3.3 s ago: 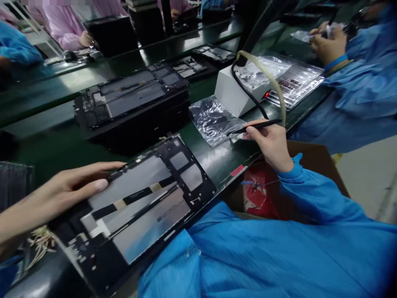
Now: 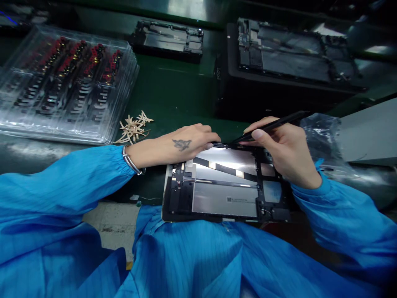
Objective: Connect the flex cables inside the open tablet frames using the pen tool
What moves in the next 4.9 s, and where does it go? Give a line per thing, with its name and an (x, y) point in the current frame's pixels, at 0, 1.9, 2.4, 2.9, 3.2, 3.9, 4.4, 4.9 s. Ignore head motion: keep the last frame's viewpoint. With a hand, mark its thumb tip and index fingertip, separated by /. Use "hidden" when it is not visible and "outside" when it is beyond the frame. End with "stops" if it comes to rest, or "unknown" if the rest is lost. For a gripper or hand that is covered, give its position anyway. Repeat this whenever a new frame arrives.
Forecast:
black pen-like tweezers: (270, 127) hidden hidden (230, 124) (222, 109) (233, 130) (237, 127) (244, 113)
thin black flex cable: hidden hidden hidden hidden (186, 123) (210, 137) (208, 131) (216, 128)
left hand: (215, 145)/(219, 144) (94, 61)/(99, 58) (91, 57)/(91, 57) (105, 39)/(114, 46) (217, 162)/(217, 162) (206, 129)/(198, 132) (129, 103)/(135, 108) (230, 94)/(221, 117)

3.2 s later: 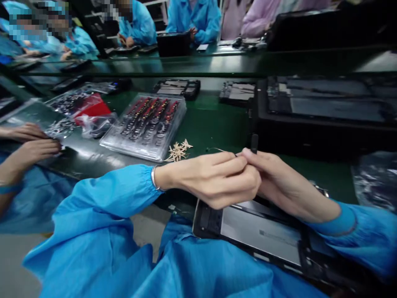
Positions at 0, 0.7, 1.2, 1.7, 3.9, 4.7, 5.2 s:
black pen-like tweezers: (254, 145) (265, 162) (270, 160) (276, 149) hidden (318, 167) (332, 199)
thin black flex cable: (223, 152) (244, 165) (242, 160) (249, 159) hidden (265, 147) (279, 189)
left hand: (250, 188)/(249, 188) (240, 159)/(233, 160) (182, 134)/(184, 138) (261, 137)/(254, 150) (219, 193)/(214, 183) (272, 158)/(269, 151) (252, 175)/(249, 176)
right hand: (240, 157)/(245, 169) (240, 162)/(239, 166) (247, 164)/(244, 164) (252, 150)/(247, 151) unknown

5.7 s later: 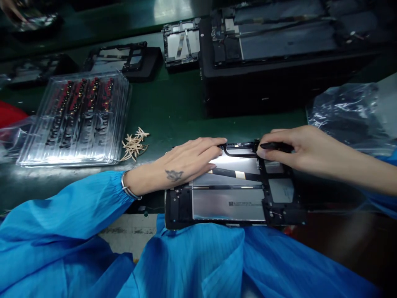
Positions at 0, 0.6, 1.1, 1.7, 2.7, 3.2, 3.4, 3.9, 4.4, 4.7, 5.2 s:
black tablet frame with screen: (233, 184) (233, 184) (233, 184) (233, 184) (233, 184) (238, 178) (244, 164) hidden (285, 140) (279, 145) (237, 136)
black pen-like tweezers: (276, 147) (275, 146) (279, 144) (273, 148) (350, 257) (285, 227) (269, 220) hidden (392, 176) (373, 170) hidden
thin black flex cable: (238, 155) (239, 155) (239, 154) (240, 154) (263, 153) (261, 145) (261, 129) hidden hidden hidden hidden
left hand: (215, 167)/(220, 159) (218, 165)/(220, 159) (215, 164)/(218, 158) (214, 160)/(228, 154) (234, 144)/(244, 141) (243, 142)/(239, 142) (248, 133)/(247, 125) unknown
right hand: (257, 151)/(255, 151) (257, 150)/(254, 151) (255, 149)/(259, 151) (256, 151)/(263, 156) (254, 204)/(247, 179) unknown

